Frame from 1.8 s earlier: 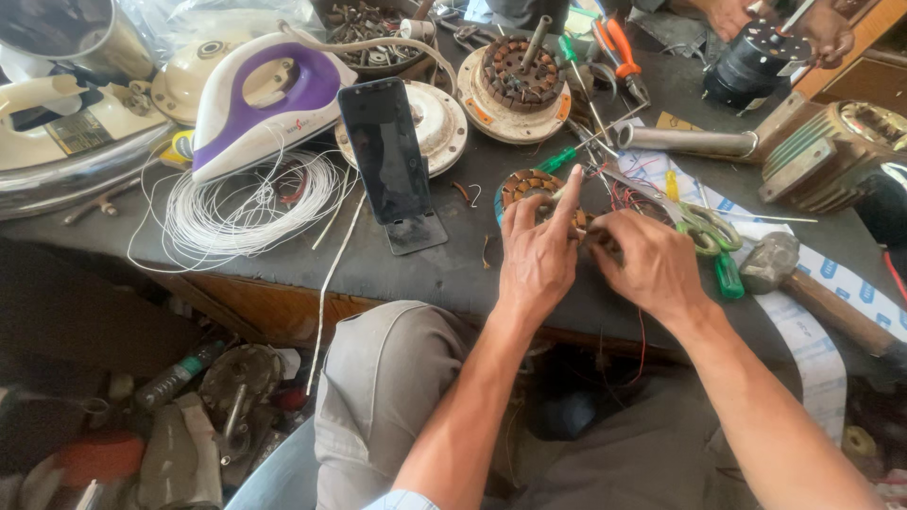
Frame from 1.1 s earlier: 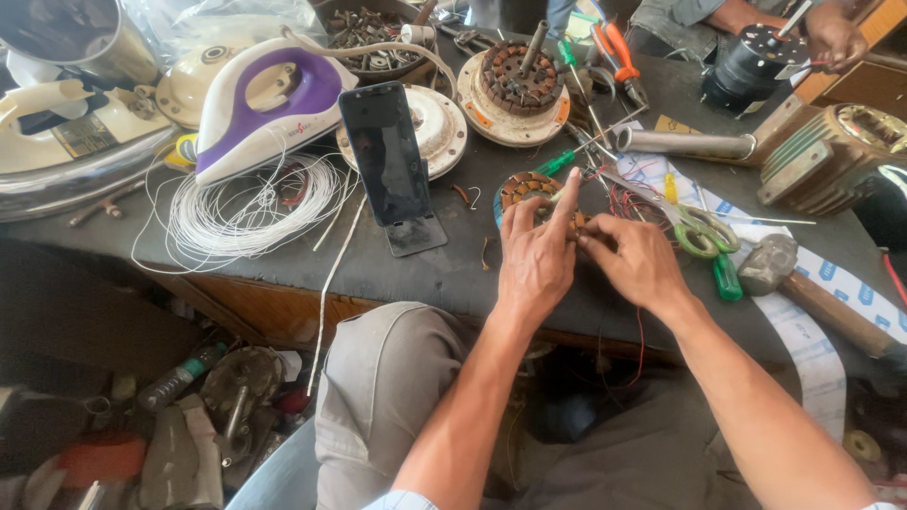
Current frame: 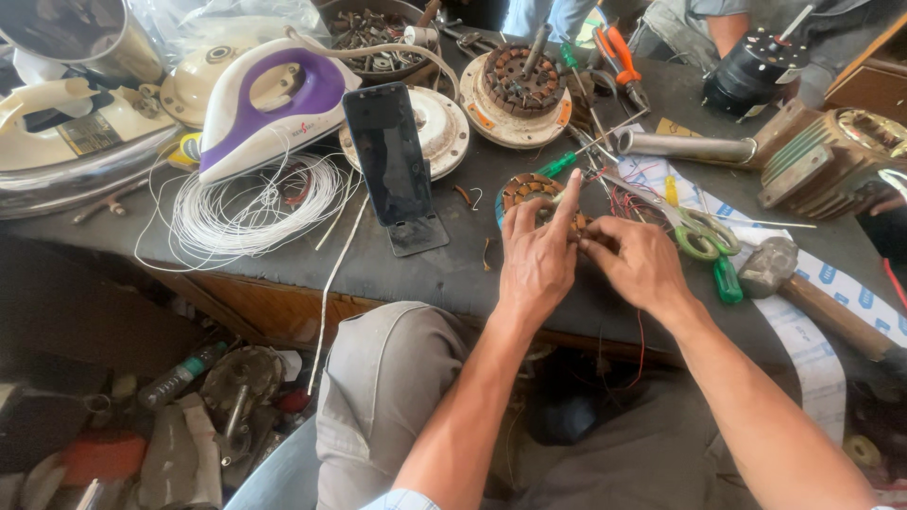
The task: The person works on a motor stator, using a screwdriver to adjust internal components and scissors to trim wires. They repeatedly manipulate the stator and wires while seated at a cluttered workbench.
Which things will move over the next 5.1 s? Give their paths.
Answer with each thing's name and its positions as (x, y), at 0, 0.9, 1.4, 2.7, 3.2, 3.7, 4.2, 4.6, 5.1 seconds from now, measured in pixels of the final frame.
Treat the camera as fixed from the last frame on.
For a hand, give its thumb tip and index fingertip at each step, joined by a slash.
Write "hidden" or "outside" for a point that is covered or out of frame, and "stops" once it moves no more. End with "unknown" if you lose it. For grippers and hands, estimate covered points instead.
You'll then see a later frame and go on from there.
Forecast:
left hand: (574, 245)/(573, 173) (569, 238)/(571, 170) (571, 244)/(574, 171) (554, 221)/(552, 151) (545, 215)/(563, 164) (560, 211)/(570, 163) stops
right hand: (585, 245)/(589, 237) (589, 243)/(581, 230) (588, 242)/(586, 231) (568, 225)/(560, 216) (575, 231)/(569, 214) (584, 224)/(579, 207) (589, 223)/(583, 198) (589, 219)/(585, 200) (585, 226)/(586, 202)

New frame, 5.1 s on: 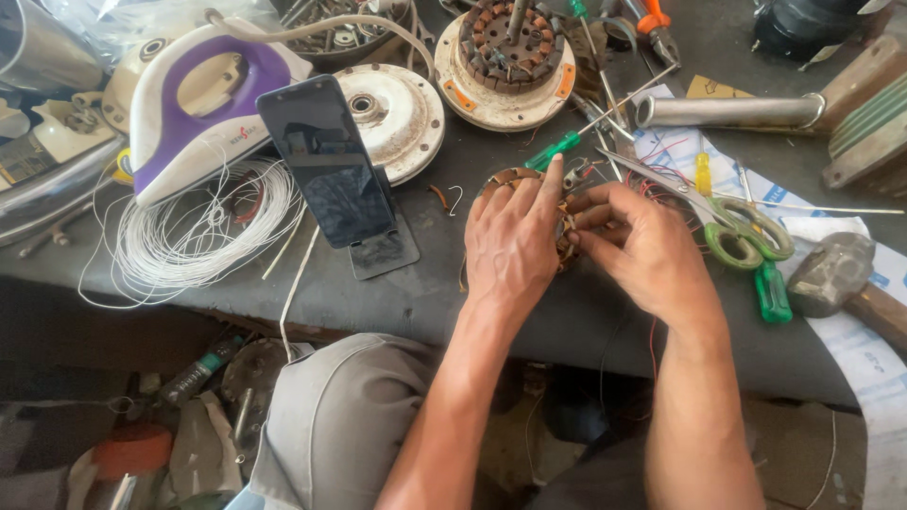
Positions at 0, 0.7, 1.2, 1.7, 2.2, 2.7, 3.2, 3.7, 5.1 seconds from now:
left hand: (550, 216)/(555, 153) (557, 211)/(558, 152) (557, 211)/(559, 153) (554, 225)/(557, 159) (562, 247)/(550, 168) (560, 202)/(557, 167) (558, 196)/(544, 181) (556, 204)/(550, 167) (572, 273)/(590, 203)
right hand: (580, 238)/(581, 206) (574, 236)/(579, 205) (573, 235)/(581, 205) (582, 228)/(589, 189) (584, 248)/(580, 224) (577, 270)/(574, 250) (607, 257)/(596, 242) (605, 249)/(596, 234) (594, 296)/(591, 258)

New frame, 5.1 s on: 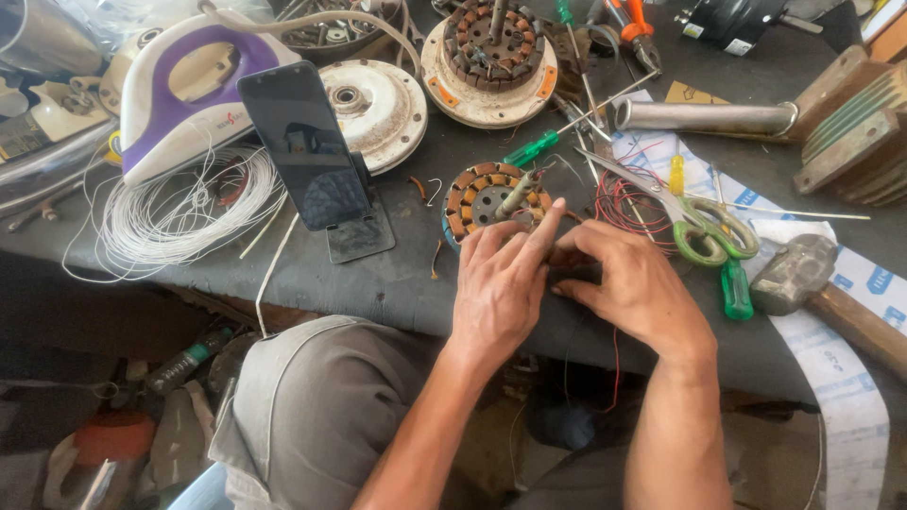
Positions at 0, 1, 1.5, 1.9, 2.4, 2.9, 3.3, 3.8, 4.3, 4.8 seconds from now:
copper-wound motor stator with blue rim: (496, 211) (497, 211) (497, 212) (497, 212) (497, 211) (496, 211) (494, 214) (485, 217) (479, 220) (477, 218)
small flat metal scraping blade: hidden hidden hidden hidden hidden (576, 265) (571, 269) (564, 273) (558, 277) hidden
left hand: (542, 267)/(557, 198) (547, 269)/(555, 190) (544, 268)/(556, 194) (547, 269)/(555, 194) (545, 273)/(554, 193) (544, 271)/(550, 189) (546, 273)/(551, 191) (537, 278)/(544, 194) (533, 277)/(537, 195) (531, 281)/(535, 195)
right hand: (565, 291)/(562, 254) (567, 264)/(563, 251) (567, 264)/(565, 254) (566, 261)/(557, 253) (577, 267)/(575, 236) (568, 275)/(572, 252) (569, 271)/(566, 270) (580, 277)/(581, 251) (556, 285)/(561, 270) (572, 264)/(563, 283)

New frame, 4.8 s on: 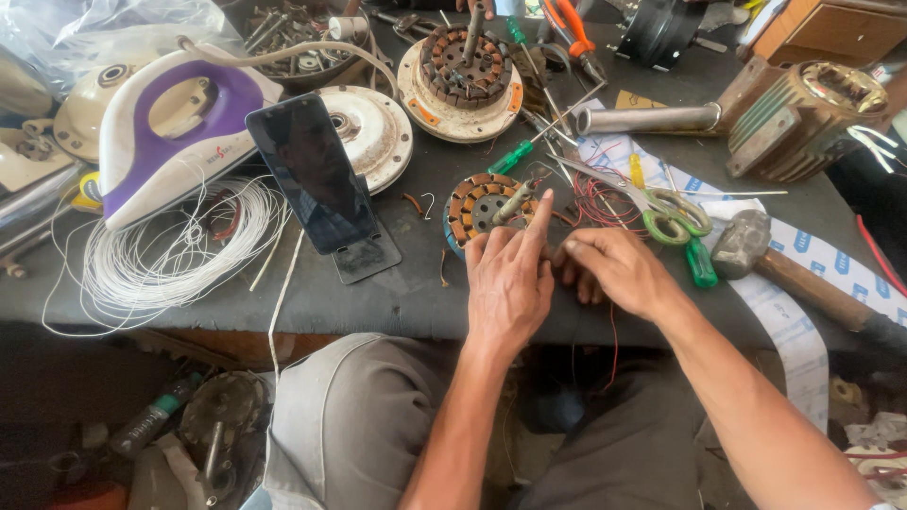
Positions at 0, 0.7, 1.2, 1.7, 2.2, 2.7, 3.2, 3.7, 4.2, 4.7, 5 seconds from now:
right hand: (569, 249)/(561, 268) (558, 257)/(552, 268) (562, 267)/(568, 248) (571, 246)/(559, 267) (562, 266)/(567, 256) (578, 256)/(576, 240) (563, 267)/(564, 264) (566, 264)/(575, 253) (564, 253)/(562, 271) (565, 268)/(573, 257) (562, 266)/(570, 256)

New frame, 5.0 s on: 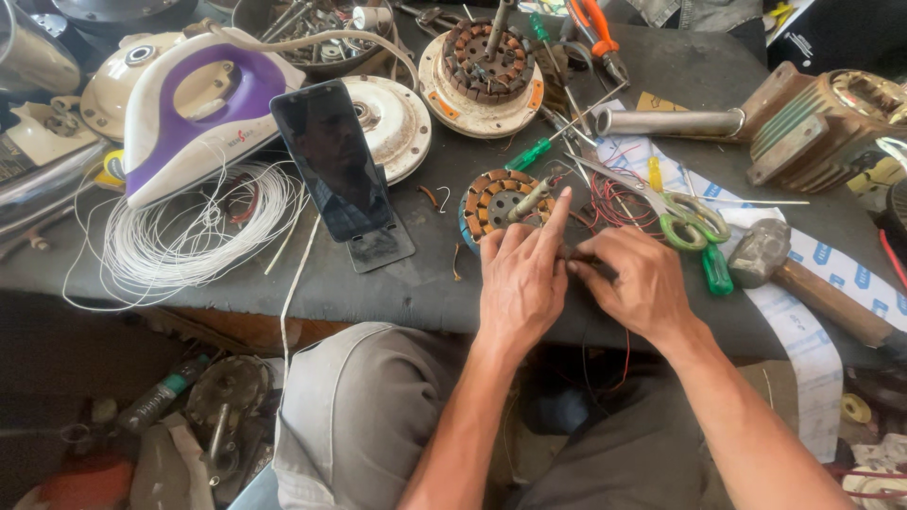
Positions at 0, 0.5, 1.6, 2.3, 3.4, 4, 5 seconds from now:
left hand: (559, 263)/(563, 189) (560, 265)/(561, 187) (530, 256)/(522, 185) (528, 245)/(513, 194) (531, 210)/(523, 155) (537, 214)/(524, 155) (539, 207)/(527, 153)
right hand: (574, 265)/(584, 255) (586, 266)/(589, 244) (541, 258)/(542, 237) (542, 248)/(526, 224) (564, 235)/(556, 210) (560, 226)/(559, 197) (555, 226)/(560, 194)

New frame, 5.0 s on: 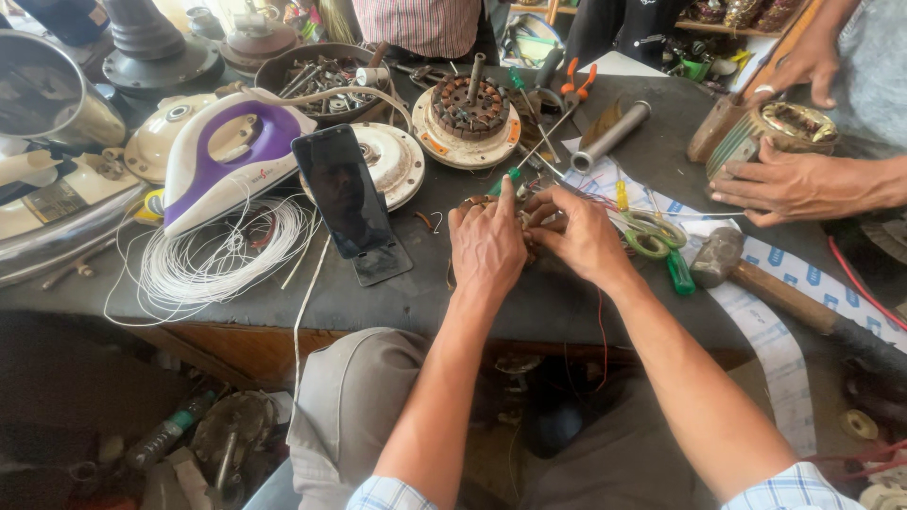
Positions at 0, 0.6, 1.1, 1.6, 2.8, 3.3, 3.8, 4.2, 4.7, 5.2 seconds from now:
small flat metal scraping blade: hidden hidden hidden hidden hidden (550, 222) (546, 179) stops
left hand: (515, 218)/(503, 175) (520, 220)/(506, 176) (517, 219)/(507, 177) (517, 218)/(506, 176) (517, 225)/(506, 182) (524, 225)/(506, 184) (542, 207)/(505, 182) (538, 208)/(506, 189) (491, 219)/(491, 174) (487, 222)/(484, 171)
right hand: (531, 235)/(534, 208) (532, 236)/(534, 217) (528, 240)/(533, 211) (535, 242)/(534, 215) (541, 253)/(541, 223) (543, 247)/(545, 224) (525, 256)/(524, 242) (537, 233)/(538, 228) (542, 233)/(540, 215) (545, 227)/(547, 217)

